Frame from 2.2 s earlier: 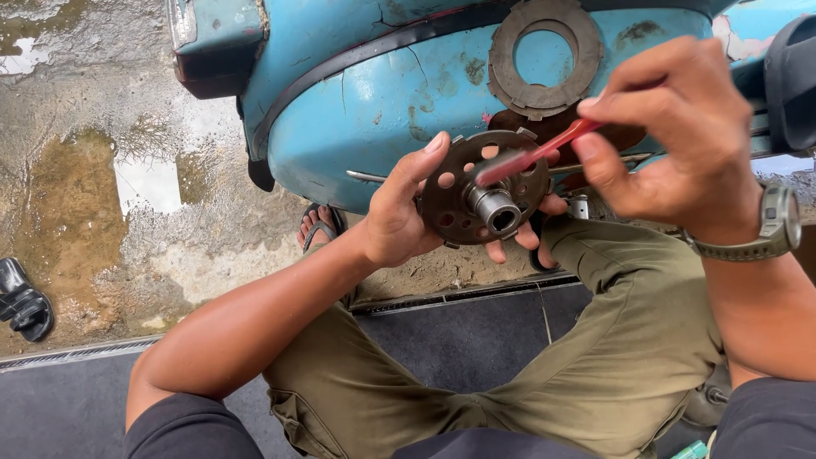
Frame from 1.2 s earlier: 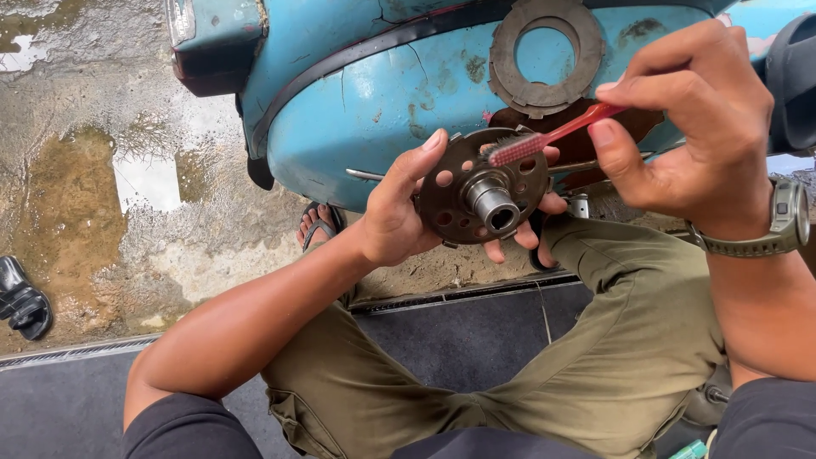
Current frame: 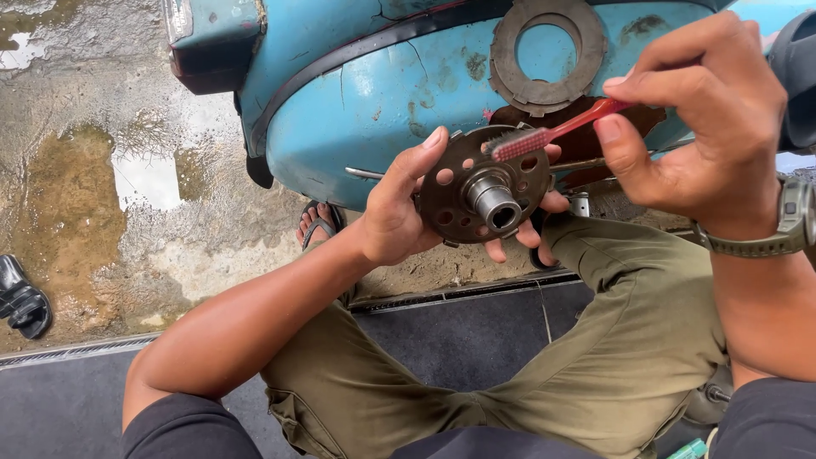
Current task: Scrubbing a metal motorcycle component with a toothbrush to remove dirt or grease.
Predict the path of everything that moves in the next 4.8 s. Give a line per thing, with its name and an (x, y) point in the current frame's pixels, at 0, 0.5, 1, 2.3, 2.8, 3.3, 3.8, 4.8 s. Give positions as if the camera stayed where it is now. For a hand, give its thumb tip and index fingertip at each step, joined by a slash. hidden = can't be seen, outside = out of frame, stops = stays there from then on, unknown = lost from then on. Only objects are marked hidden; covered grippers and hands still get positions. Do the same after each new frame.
red toothbrush: (585, 117) (567, 134) (569, 134) (574, 127) (569, 136) (577, 124) stops
right hand: (603, 114)/(616, 87) (584, 130)/(594, 107) (588, 132)/(595, 106) (586, 123)/(597, 102) (581, 135)/(591, 112) (593, 118)/(603, 94) stops

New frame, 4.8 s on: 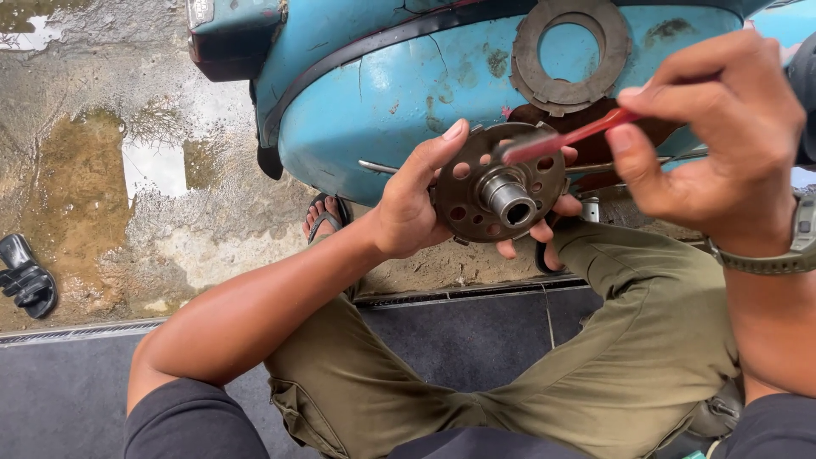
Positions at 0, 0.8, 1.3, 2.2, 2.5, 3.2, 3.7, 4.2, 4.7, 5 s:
perforated metal clutch plate with hub: (500, 182) (504, 188) (505, 189) stops
red toothbrush: (597, 126) (588, 134) (588, 126) (592, 123) (573, 138) (568, 142) (571, 142) (567, 149) stops
left hand: (464, 126)/(566, 153) (476, 132)/(564, 158) (480, 133)/(565, 170) (488, 136)/(566, 172) (486, 134)/(567, 164) (494, 138)/(570, 170) (492, 136)/(566, 171) (498, 138)/(563, 171) stops
right hand: (618, 119)/(629, 96) (596, 133)/(610, 113) (597, 125)/(613, 107) (601, 125)/(616, 102) (583, 137)/(593, 118) (578, 140)/(585, 121) (579, 141)/(588, 121) (576, 149)/(581, 133) stops

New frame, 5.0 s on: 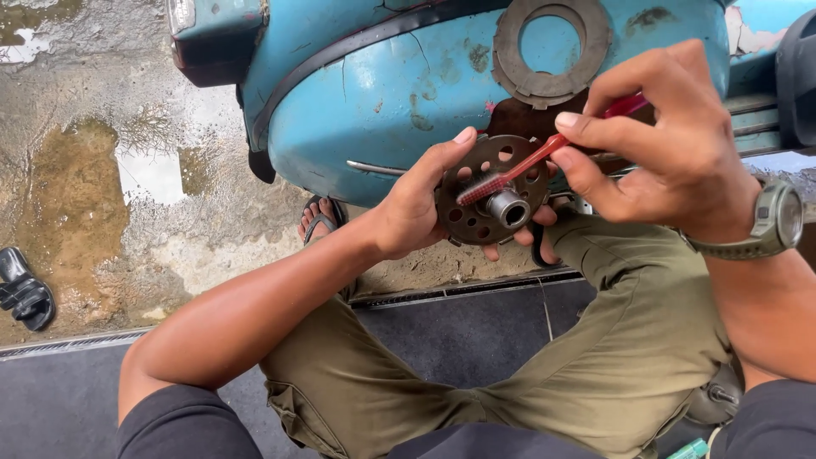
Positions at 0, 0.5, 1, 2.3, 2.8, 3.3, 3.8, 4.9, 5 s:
red toothbrush: (551, 145) (549, 149) (557, 140) (554, 145) (556, 143) (567, 128) (554, 140) stops
right hand: (560, 147)/(565, 128) (556, 150)/(560, 134) (565, 135)/(576, 123) (563, 142)/(568, 125) (570, 139)/(571, 124) (578, 124)/(584, 110) (568, 134)/(566, 121) stops

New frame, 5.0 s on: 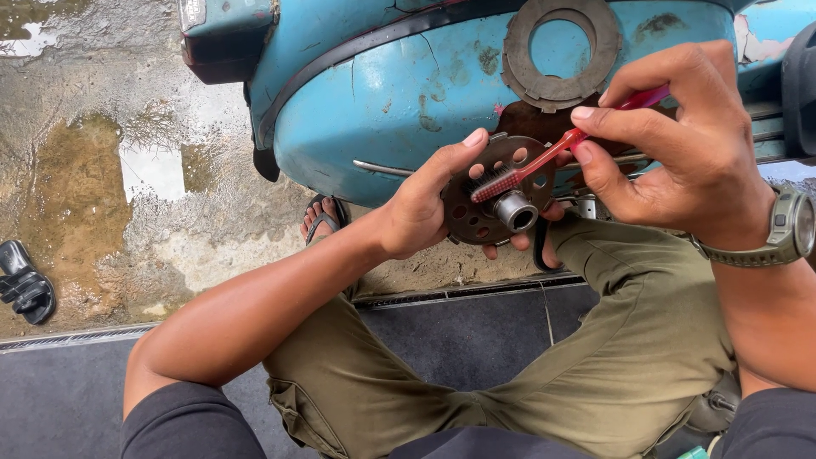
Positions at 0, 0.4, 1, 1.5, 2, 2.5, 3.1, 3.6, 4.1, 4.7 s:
right hand: (581, 132)/(581, 119) (579, 132)/(580, 121) (581, 131)/(581, 120) (580, 129)/(582, 119) (581, 129)/(582, 118) (581, 129)/(582, 118) (576, 140)/(576, 121) (575, 145)/(579, 118) (574, 148)/(582, 120) (579, 139)/(588, 112)

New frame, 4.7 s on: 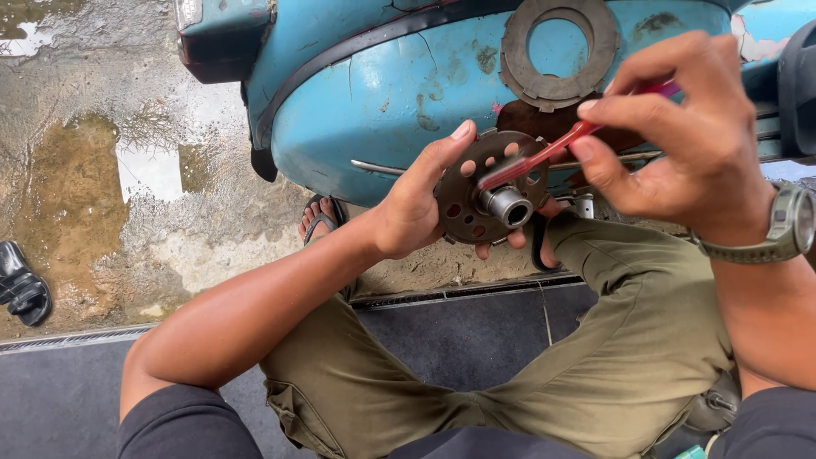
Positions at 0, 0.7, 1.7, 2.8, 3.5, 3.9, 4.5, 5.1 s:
perforated metal clutch plate with hub: (491, 187) (491, 188) (491, 188) (490, 185) (490, 181) (488, 176) (493, 169) (492, 168)
red toothbrush: (576, 131) (565, 141) (563, 142) (586, 121) (589, 118) (576, 129) (582, 123) (583, 120)
left hand: (472, 124)/(549, 154) (474, 125)/(554, 164) (474, 124)/(552, 165) (468, 136)/(546, 153) (467, 132)/(550, 153) (463, 118)/(550, 147) (452, 111)/(553, 147) (454, 111)/(551, 146)
right hand: (577, 138)/(587, 111) (569, 144)/(578, 121) (569, 148)/(576, 121) (591, 124)/(597, 98) (596, 126)/(600, 94) (585, 129)/(587, 108) (589, 125)/(593, 101) (594, 121)/(592, 98)

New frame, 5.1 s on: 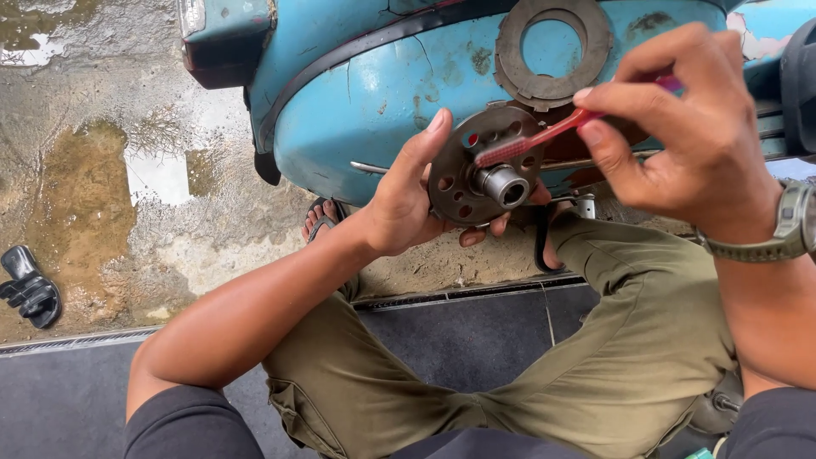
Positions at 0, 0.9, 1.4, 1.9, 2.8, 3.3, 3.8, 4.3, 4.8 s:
perforated metal clutch plate with hub: (486, 167) (491, 162) (495, 176) (497, 171) (501, 140) (488, 175) (487, 197) (480, 219) (486, 223)
red toothbrush: (576, 119) (587, 106) (568, 120) (588, 98) (570, 88) (556, 134) (547, 169) (562, 175) (561, 185)
left hand: (446, 111)/(544, 144) (445, 108)/(549, 139) (454, 114)/(553, 155) (456, 115)/(550, 140) (464, 107)/(538, 153) (441, 144)/(532, 142) (445, 175)/(519, 163) (433, 209)/(518, 176) (442, 210)/(523, 181)
right hand: (587, 120)/(585, 97) (607, 73)/(595, 86) (595, 94)/(574, 98) (601, 81)/(585, 79) (576, 96)/(579, 72) (565, 132)/(562, 117) (558, 169)/(558, 155) (571, 176)/(572, 164) (568, 191)/(571, 174)

